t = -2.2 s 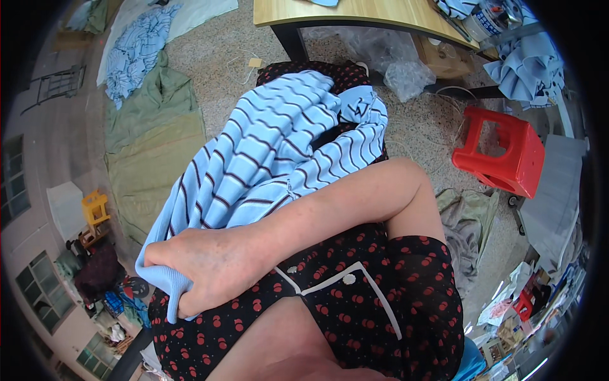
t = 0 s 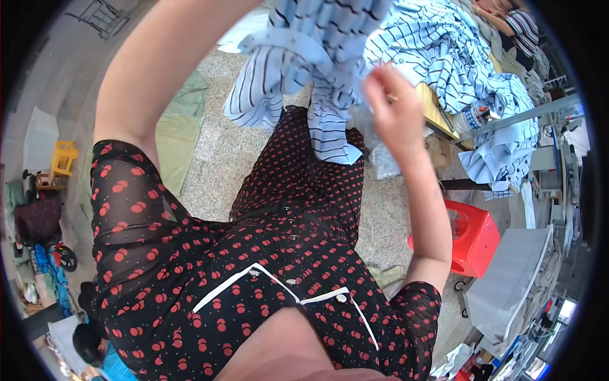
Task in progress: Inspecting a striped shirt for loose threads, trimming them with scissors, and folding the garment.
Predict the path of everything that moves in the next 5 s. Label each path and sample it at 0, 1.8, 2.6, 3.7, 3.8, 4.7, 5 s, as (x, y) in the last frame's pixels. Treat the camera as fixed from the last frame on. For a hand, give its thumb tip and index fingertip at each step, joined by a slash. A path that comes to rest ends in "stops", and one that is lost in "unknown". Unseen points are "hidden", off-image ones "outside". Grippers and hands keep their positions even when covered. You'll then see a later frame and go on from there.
light blue striped shirt: (300, 62) (294, 74) (339, 163) (355, 148) (352, 142) (441, 168) (443, 176)

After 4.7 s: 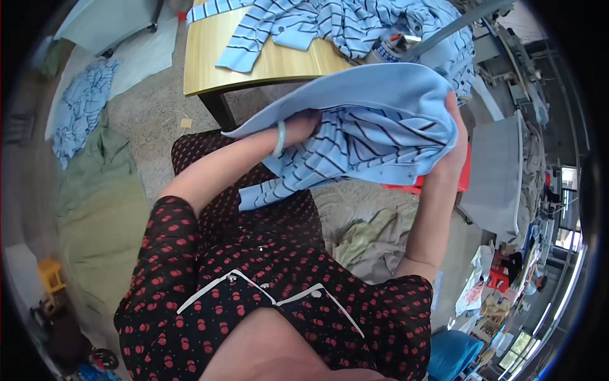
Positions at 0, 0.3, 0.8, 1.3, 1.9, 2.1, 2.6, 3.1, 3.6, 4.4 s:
light blue striped shirt: (366, 129) (369, 143) (323, 165) (297, 162) (319, 155) (320, 160) (410, 145) (387, 146) (401, 165) (241, 182)
left hand: (324, 116)/(321, 116) (330, 122)/(322, 76) (287, 141)/(289, 143) (272, 125)/(272, 128) (307, 127)/(311, 133) (326, 127)/(333, 142) (340, 34)/(330, 30) (355, 74)/(348, 80) (437, 152)/(437, 124) (107, 209)/(119, 188)
right hand: (450, 95)/(428, 84) (433, 102)/(414, 96) (376, 142)/(384, 123) (306, 197)/(305, 190) (325, 165)/(323, 162) (321, 158)/(318, 148) (509, 158)/(515, 145) (471, 150)/(471, 141) (477, 118)/(475, 91) (376, 135)/(371, 127)

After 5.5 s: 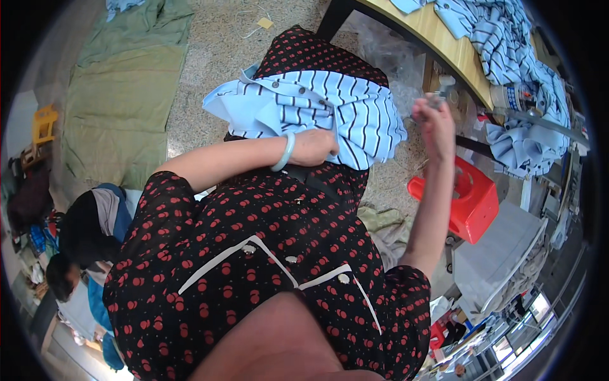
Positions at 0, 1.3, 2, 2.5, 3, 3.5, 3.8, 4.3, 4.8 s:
light blue striped shirt: (319, 112) (333, 125) (342, 129) (335, 130) (334, 129) (333, 130) (323, 126) stops
small metal thread snips: (433, 100) (393, 93) (378, 127) (364, 119) (364, 117) (370, 119) (381, 107) (349, 107) (354, 106)
left hand: (322, 152)/(325, 153) (316, 115)/(323, 107) (337, 97)/(340, 104) (341, 99)/(345, 107) (337, 98)/(342, 106) (340, 101)/(341, 110) (318, 96)/(316, 111) (321, 91)/(322, 98) (323, 90)/(325, 98)
right hand: (426, 105)/(427, 98) (375, 100)/(378, 94) (369, 129)/(364, 111) (353, 127)/(359, 108) (352, 124)/(357, 107) (354, 117)/(366, 89) (359, 110)/(366, 86) (340, 114)/(347, 99) (343, 111)/(350, 100)

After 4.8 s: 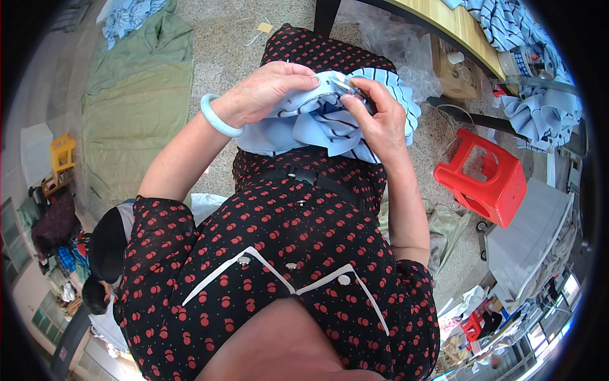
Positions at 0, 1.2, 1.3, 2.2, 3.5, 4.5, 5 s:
light blue striped shirt: (325, 116) (312, 112) (312, 112) (313, 112) (309, 114) (298, 112) (300, 114)
small metal thread snips: (350, 90) (319, 80) (319, 80) (321, 80) (337, 80) (288, 71) (290, 61)
left hand: (319, 81)/(324, 89) (298, 73)/(304, 80) (298, 74)/(305, 82) (299, 73)/(303, 84) (288, 84)/(288, 91) (277, 70)/(286, 78) (281, 75)/(287, 84)
right hand: (345, 100)/(350, 87) (324, 93)/(329, 76) (323, 94)/(328, 77) (325, 91)/(327, 78) (320, 90)/(319, 64) (302, 84)/(306, 69) (306, 76)/(311, 56)

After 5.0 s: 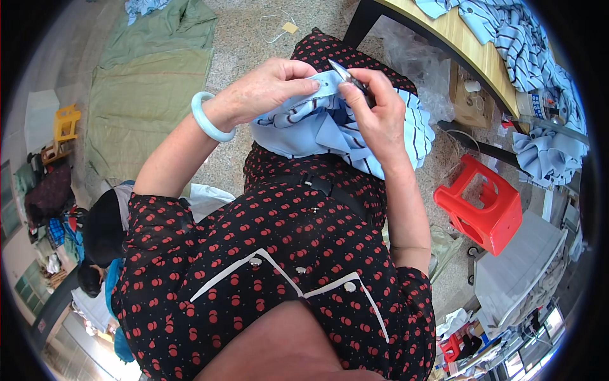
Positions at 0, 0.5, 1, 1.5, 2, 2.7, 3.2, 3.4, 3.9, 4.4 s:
light blue striped shirt: (331, 126) (332, 118) (322, 114) (325, 115) (330, 119) (353, 112) (341, 114) (332, 111) (327, 114) (344, 109)
small metal thread snips: (348, 78) (362, 67) (331, 72) (342, 67) (352, 68) (490, 59) (492, 66) stops
left hand: (320, 85)/(322, 93) (302, 94)/(306, 92) (300, 63)/(309, 70) (303, 65)/(312, 73) (307, 79)/(307, 85) (239, 67)/(243, 54) (247, 72)/(250, 72) (244, 81)/(246, 80) (249, 79)/(257, 78) (299, 51)/(288, 70)
right hand: (343, 89)/(351, 71) (343, 80)/(347, 61) (333, 86)/(340, 66) (338, 81)/(346, 65) (350, 78)/(355, 66) (488, 63)/(493, 59) (400, 75)/(395, 64) (352, 148)/(346, 131) (351, 108)/(345, 101) (328, 161)/(329, 160)

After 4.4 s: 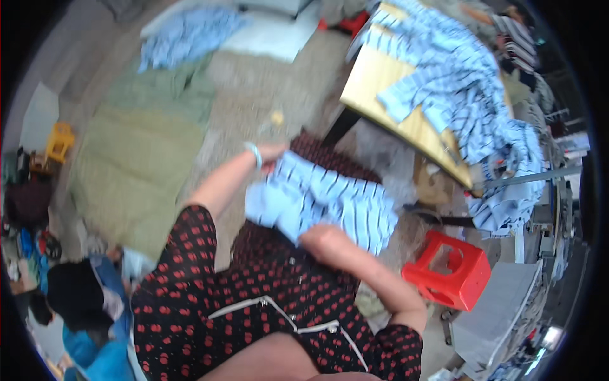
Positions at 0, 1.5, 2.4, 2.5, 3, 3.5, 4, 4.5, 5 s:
left hand: (290, 146)/(278, 163) (263, 153)/(266, 158) (288, 187)/(290, 188) (289, 189)/(290, 188) (285, 188)/(290, 184) (286, 192)/(285, 188) (283, 196)/(281, 192) (277, 192)/(275, 189) (266, 189)/(264, 187)
right hand: (310, 245)/(310, 244) (350, 196)/(348, 189) (298, 198)/(297, 192) (298, 197)/(296, 191) (294, 196)/(293, 188) (295, 199)/(294, 193) (294, 197)/(290, 191) (289, 193)/(286, 187) (280, 191)/(277, 186)

